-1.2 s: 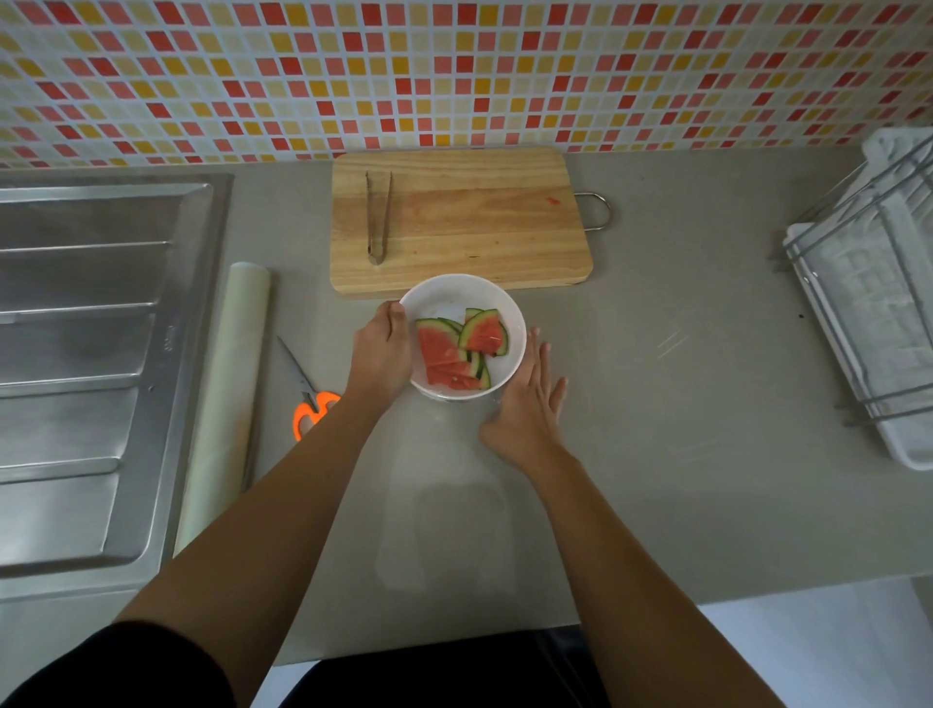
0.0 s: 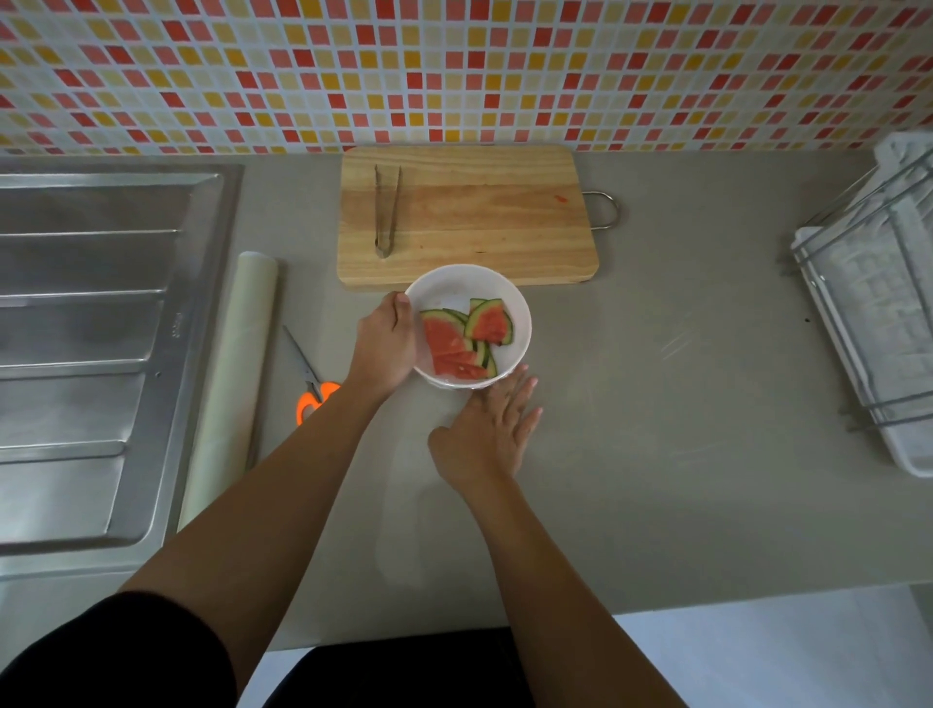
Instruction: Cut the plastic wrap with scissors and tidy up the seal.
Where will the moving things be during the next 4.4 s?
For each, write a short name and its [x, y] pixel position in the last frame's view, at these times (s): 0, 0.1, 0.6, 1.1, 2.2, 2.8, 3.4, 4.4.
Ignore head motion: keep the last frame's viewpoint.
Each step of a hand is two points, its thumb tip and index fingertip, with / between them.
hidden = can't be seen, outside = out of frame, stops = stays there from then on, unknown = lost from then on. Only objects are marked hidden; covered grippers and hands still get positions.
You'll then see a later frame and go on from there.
left hand: [398, 292]/[411, 310] [400, 292]/[412, 312] [391, 248]/[421, 268] [382, 316]/[427, 311] [389, 353]/[429, 346] [455, 398]/[395, 303] [470, 405]/[411, 314] [410, 372]/[431, 319]
right hand: [464, 434]/[518, 372] [489, 432]/[535, 382] [501, 289]/[495, 277] [527, 307]/[514, 313] [525, 314]/[524, 321] [469, 399]/[483, 319] [459, 403]/[479, 318] [527, 401]/[485, 340]

